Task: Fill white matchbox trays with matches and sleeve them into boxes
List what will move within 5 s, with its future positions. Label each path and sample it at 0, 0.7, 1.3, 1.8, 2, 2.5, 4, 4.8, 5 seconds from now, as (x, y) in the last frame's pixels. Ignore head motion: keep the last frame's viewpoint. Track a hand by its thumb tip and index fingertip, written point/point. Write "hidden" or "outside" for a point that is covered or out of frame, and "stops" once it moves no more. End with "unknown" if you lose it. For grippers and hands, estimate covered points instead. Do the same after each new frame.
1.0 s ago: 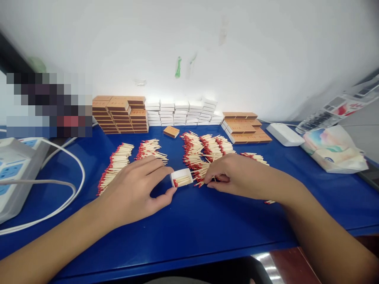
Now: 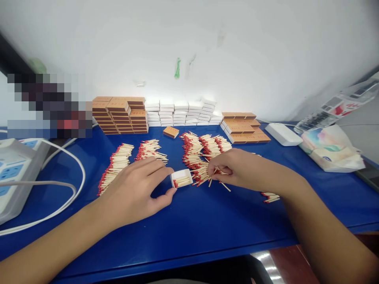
white matchbox tray: (181, 178) (181, 178) (182, 179) (182, 179) (182, 179) (182, 179) (178, 171) (180, 174) (182, 177)
left hand: (172, 184)/(173, 174) (172, 184)/(173, 176) (172, 184)/(173, 175) (172, 185)/(173, 176) (172, 185)/(173, 176) (172, 186)/(173, 176) (168, 178)/(170, 167) (170, 181)/(172, 172) (171, 184)/(173, 173)
right hand: (219, 175)/(216, 181) (219, 177)/(218, 182) (219, 178)/(215, 179) (216, 177)/(218, 181) (214, 176)/(214, 181) (213, 177)/(217, 181) (205, 179)/(210, 184) (204, 176)/(209, 181) (203, 175)/(209, 181)

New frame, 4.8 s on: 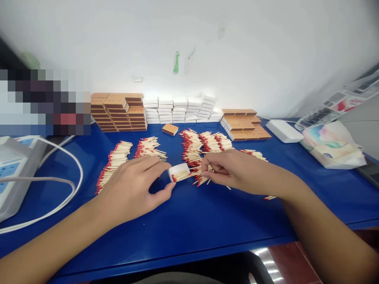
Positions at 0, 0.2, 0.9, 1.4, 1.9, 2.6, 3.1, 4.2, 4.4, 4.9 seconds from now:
white matchbox tray: (179, 172) (181, 175) (186, 183) (178, 169) (177, 168) (177, 167) (177, 169) (179, 174) stops
red-tipped match: (196, 168) (197, 167) (187, 182) hidden hidden hidden hidden hidden hidden hidden
left hand: (169, 180)/(171, 170) (170, 182)/(172, 171) (175, 187)/(179, 176) (168, 176)/(171, 165) (167, 174)/(169, 164) (166, 174)/(168, 165) (167, 175)/(169, 165) (170, 179)/(172, 170) stops
right hand: (203, 174)/(208, 179) (202, 173)/(208, 179) (197, 179)/(199, 182) (210, 162)/(210, 166) (207, 167)/(210, 171) (209, 170)/(214, 174) (210, 171)/(215, 175) (212, 166)/(215, 170) (212, 168)/(216, 172) (211, 171)/(214, 176)

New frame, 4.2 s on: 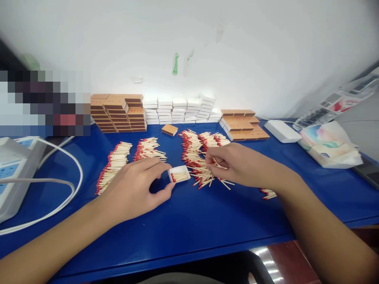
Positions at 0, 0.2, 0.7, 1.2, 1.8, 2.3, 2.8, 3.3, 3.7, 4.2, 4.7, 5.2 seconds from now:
white matchbox tray: (179, 174) (179, 173) (179, 173) (180, 174) (182, 176) (178, 169) (175, 166) (175, 165) (175, 165) (175, 166) (180, 172) (180, 174)
red-tipped match: hidden hidden hidden (197, 172) (188, 170) hidden hidden hidden hidden hidden hidden hidden
left hand: (169, 180)/(171, 171) (170, 179)/(172, 170) (169, 180)/(171, 171) (169, 180)/(172, 169) (172, 182)/(174, 171) (168, 175)/(170, 165) (166, 172)/(168, 163) (166, 171)/(167, 162) (166, 171)/(167, 162) (165, 171)/(167, 162) (169, 178)/(172, 169) (170, 180)/(173, 173)
right hand: (211, 166)/(215, 170) (212, 168)/(215, 172) (211, 171)/(214, 175) (208, 172)/(213, 177) (198, 173)/(199, 176) (207, 155)/(206, 157) (207, 162)/(206, 165) (206, 163)/(207, 167) (212, 173)/(215, 178) (216, 175)/(220, 181) (205, 171)/(206, 175) (205, 173)/(204, 178)

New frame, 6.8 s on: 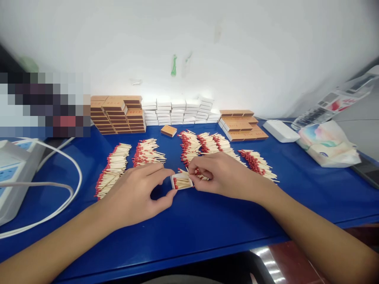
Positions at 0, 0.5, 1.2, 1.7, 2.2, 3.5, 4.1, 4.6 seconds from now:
white matchbox tray: (182, 181) (181, 180) (176, 166) (173, 163) (172, 159) (172, 160) (180, 176) (178, 173)
left hand: (170, 187)/(174, 177) (170, 186)/(174, 177) (166, 172)/(168, 163) (165, 169)/(164, 161) (164, 167)/(162, 158) (163, 167)/(162, 157) (168, 182)/(173, 170) (167, 180)/(172, 168)
right hand: (195, 178)/(195, 180) (196, 177)/(195, 182) (203, 177)/(204, 181) (200, 171)/(201, 173) (196, 169)/(201, 173) (190, 173)/(191, 177) (195, 166)/(194, 170) (196, 162)/(198, 164)

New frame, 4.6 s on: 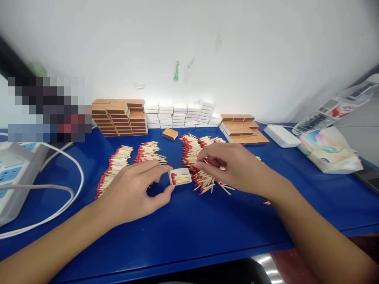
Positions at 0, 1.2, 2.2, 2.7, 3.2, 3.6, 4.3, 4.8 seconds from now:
white matchbox tray: (180, 177) (184, 181) (180, 176) (180, 177) (180, 177) (181, 177) (180, 178) (184, 184)
red-tipped match: hidden hidden hidden (204, 190) (214, 194) (206, 194) (201, 193) (186, 182)
left hand: (169, 183)/(174, 172) (172, 187)/(177, 177) (169, 183)/(173, 174) (169, 183)/(174, 173) (169, 183)/(173, 174) (170, 184)/(173, 174) (170, 184)/(173, 175) (174, 189)/(178, 180)
right hand: (198, 166)/(200, 168) (198, 181)/(199, 183) (218, 188)/(218, 193) (205, 182)/(208, 185) (205, 190)/(204, 191) (205, 198)/(213, 193) (207, 193)/(214, 195) (188, 184)/(191, 187)

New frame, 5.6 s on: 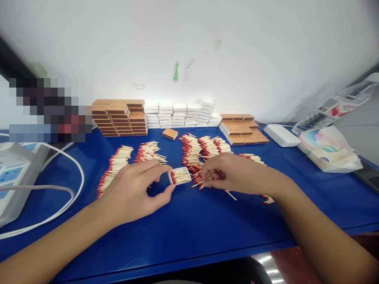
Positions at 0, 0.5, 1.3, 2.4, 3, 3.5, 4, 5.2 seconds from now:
left hand: (169, 183)/(173, 173) (169, 183)/(173, 174) (170, 183)/(173, 173) (170, 183)/(173, 174) (169, 183)/(173, 174) (170, 184)/(173, 174) (170, 183)/(173, 173) (168, 176)/(169, 166)
right hand: (210, 183)/(208, 186) (212, 181)/(210, 184) (216, 178)/(213, 183) (212, 180)/(212, 183) (211, 180)/(212, 184) (211, 180)/(211, 185) (210, 180)/(210, 185) (206, 173)/(208, 177)

